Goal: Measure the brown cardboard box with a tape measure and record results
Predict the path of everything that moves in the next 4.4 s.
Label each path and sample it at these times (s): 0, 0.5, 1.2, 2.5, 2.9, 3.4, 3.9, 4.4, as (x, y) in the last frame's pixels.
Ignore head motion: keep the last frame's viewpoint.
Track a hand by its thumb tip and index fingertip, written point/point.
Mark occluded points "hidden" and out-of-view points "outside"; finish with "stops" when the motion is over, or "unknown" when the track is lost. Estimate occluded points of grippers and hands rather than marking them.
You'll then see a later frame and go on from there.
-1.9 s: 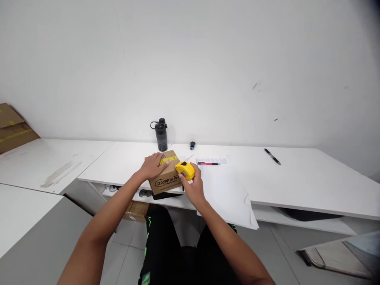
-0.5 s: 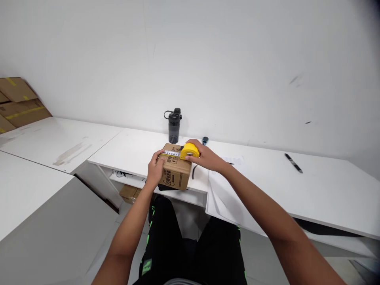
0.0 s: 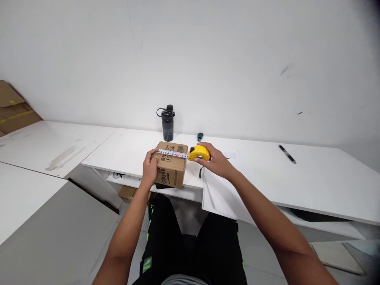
small brown cardboard box with yellow tape: (171, 165) (175, 170) (170, 156) (167, 144) stops
yellow tape measure: (199, 153) (163, 146) (213, 159) (191, 159) stops
red and black pen: (220, 158) (220, 158) hidden (215, 151) (228, 162) stops
left hand: (156, 157)/(158, 150) (158, 157)/(158, 149) (160, 150)/(159, 143) (207, 182)/(211, 174) (209, 177)/(210, 176) (205, 180)/(210, 175) (206, 180)/(210, 175) (209, 188)/(210, 175)
right hand: (196, 159)/(196, 145) (160, 151)/(159, 137) (211, 155)/(218, 151) (220, 156)/(219, 155) (218, 155)/(212, 163) (212, 161)/(212, 169) stops

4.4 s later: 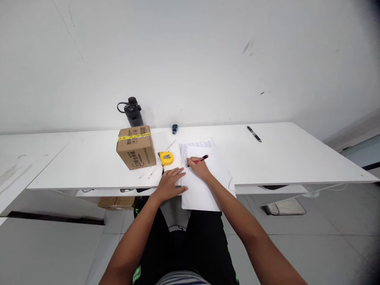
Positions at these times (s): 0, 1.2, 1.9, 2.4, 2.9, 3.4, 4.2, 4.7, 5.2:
red and black pen: (198, 161) (199, 160) (194, 155) (204, 150) (200, 154) (200, 155) (200, 154) (200, 153) (196, 156)
left hand: (186, 188)/(187, 174) (187, 189)/(187, 174) (186, 190)/(186, 175) (184, 190)/(185, 182) (165, 177)/(160, 176) (160, 175)/(162, 175) (161, 174)/(161, 173) (161, 174)/(160, 173) (165, 172)/(161, 174)
right hand: (188, 159)/(190, 167) (190, 158)/(191, 167) (198, 155)/(201, 146) (202, 154)/(211, 147) (202, 154)/(207, 147) (201, 153)/(207, 147) (201, 154)/(207, 147) (201, 154)/(208, 147) (203, 152)/(203, 152)

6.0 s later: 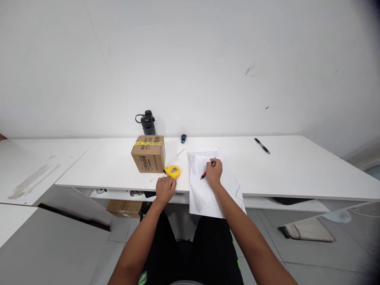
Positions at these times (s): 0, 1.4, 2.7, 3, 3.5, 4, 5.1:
small brown cardboard box with yellow tape: (148, 154) (151, 157) (147, 169) (150, 166) (150, 167) (152, 167) (154, 166)
yellow tape measure: (173, 172) (202, 183) (186, 156) (191, 145) (173, 151) (173, 151) (153, 198)
red and black pen: (206, 172) (193, 172) stops
left hand: (175, 179)/(173, 185) (158, 164)/(157, 147) (131, 148)/(129, 157) (134, 149)/(131, 157) (137, 151)/(137, 155) (142, 153)/(139, 154) (152, 142)/(149, 146)
right hand: (210, 164)/(210, 161) (205, 185)/(200, 175) (182, 164)/(191, 152) (191, 148)/(195, 139) (172, 156)/(175, 146) (173, 155)/(175, 145) (145, 201)/(149, 186)

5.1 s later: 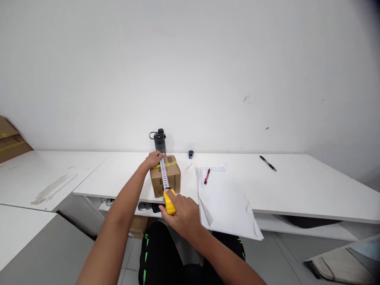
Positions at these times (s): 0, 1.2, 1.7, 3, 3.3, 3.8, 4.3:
small brown cardboard box with yellow tape: (166, 176) (163, 179) (149, 177) (164, 187) (164, 186) (164, 186) (165, 183)
yellow tape measure: (170, 201) (173, 180) (193, 176) (188, 172) (190, 172) (186, 170) (188, 168)
left hand: (166, 154)/(162, 158) (166, 156)/(163, 159) (147, 183)/(138, 168) (149, 181)/(148, 174) (150, 180)/(148, 174) stops
right hand: (163, 203)/(166, 190) (170, 184)/(176, 173) (189, 177)/(195, 173) (188, 177)/(181, 167) (191, 177)/(184, 166) (187, 176)/(182, 160) (217, 178)/(209, 175)

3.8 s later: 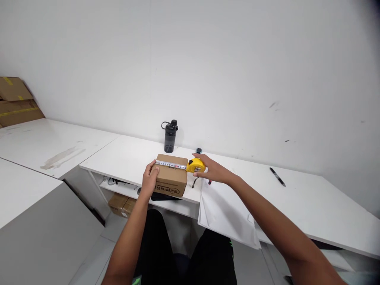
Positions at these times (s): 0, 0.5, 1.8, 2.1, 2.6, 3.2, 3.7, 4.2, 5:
red and black pen: (210, 181) (213, 176) (222, 184) (219, 183) (220, 183) (221, 183) (221, 184) (222, 184) (207, 181)
right hand: (197, 171)/(193, 154) (222, 179)/(214, 175) (213, 176)/(212, 184) (210, 178)/(213, 186) (211, 178)/(214, 186) (211, 179)/(215, 187) (212, 179)/(215, 187) (212, 179)/(216, 187) (213, 181)/(211, 174)

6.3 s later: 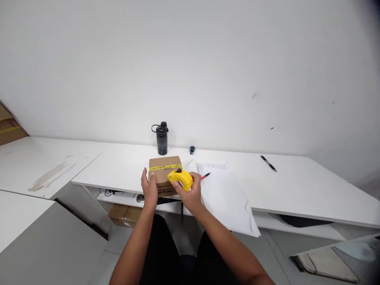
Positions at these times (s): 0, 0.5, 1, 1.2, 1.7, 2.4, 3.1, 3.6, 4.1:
small brown cardboard box with yellow tape: (164, 175) (173, 174) (173, 174) (173, 174) (169, 178) (169, 181) (169, 181) (164, 175) (169, 183)
yellow tape measure: (180, 179) (193, 213) (188, 239) (199, 194) (186, 156) (193, 203) (187, 183) (195, 175) (159, 161)
left hand: (152, 172)/(146, 167) (185, 208)/(185, 204) (182, 228)/(177, 234) (167, 193)/(162, 199) (155, 169)/(152, 175) (164, 157)/(159, 158) (181, 163)/(174, 164) (159, 186)/(153, 168) (156, 181)/(148, 172)
right hand: (174, 182)/(185, 174) (194, 215)/(200, 206) (189, 250)/(191, 232) (201, 201)/(201, 188) (187, 164)/(185, 154) (187, 208)/(194, 197) (183, 188)/(193, 179) (193, 177)/(200, 169) (158, 167)/(155, 156)

